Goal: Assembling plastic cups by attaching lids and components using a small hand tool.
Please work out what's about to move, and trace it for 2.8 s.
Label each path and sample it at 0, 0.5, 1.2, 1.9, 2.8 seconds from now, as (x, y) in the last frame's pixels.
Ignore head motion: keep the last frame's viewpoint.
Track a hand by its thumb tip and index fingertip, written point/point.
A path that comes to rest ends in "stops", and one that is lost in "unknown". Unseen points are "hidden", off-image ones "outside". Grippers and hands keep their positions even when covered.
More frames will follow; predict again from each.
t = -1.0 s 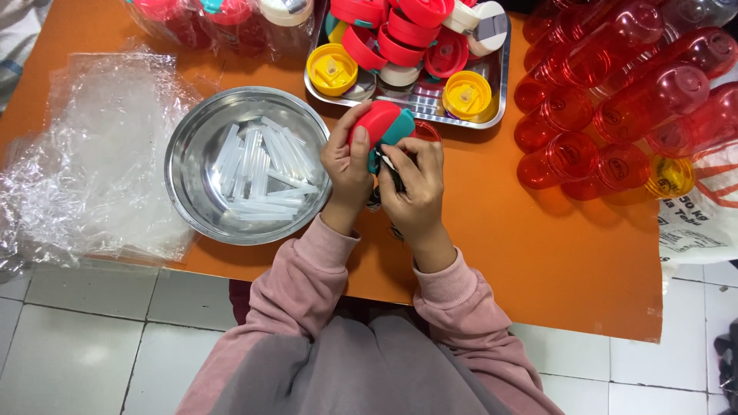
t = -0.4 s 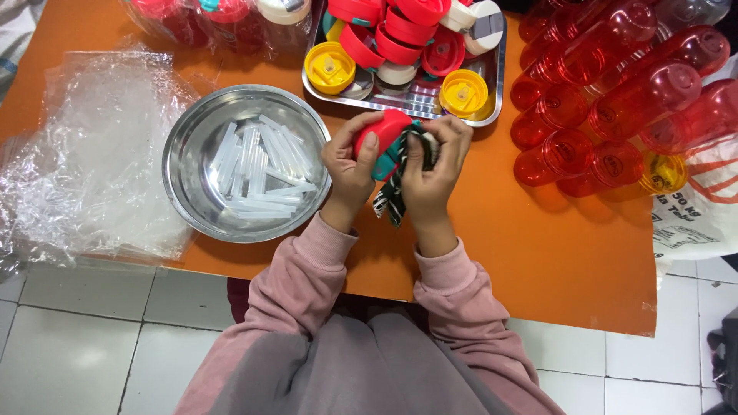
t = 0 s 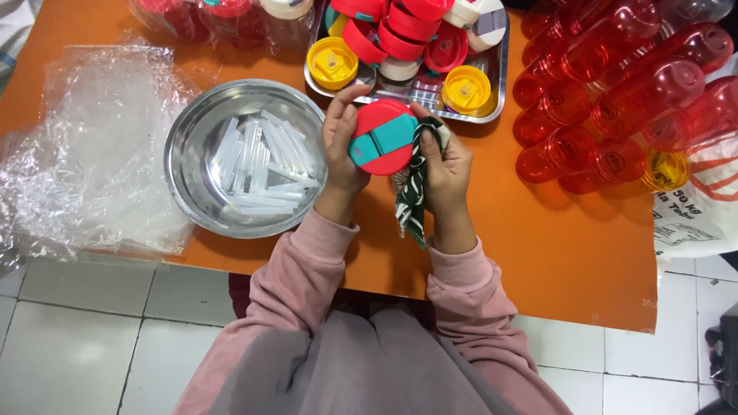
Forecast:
red lid with teal flip cap: (384, 137) (418, 83) (376, 98) (382, 107) (394, 118)
green and white patterned cloth: (415, 182) (420, 157) (427, 147) (421, 178) (436, 152)
left hand: (350, 110)/(365, 90) (370, 101)/(389, 60) (330, 89)/(368, 72) (384, 107)/(384, 76) (381, 112)/(403, 85)
right hand: (422, 133)/(414, 108) (460, 104)/(465, 77) (394, 128)/(406, 76) (380, 141)/(384, 107) (442, 89)/(439, 83)

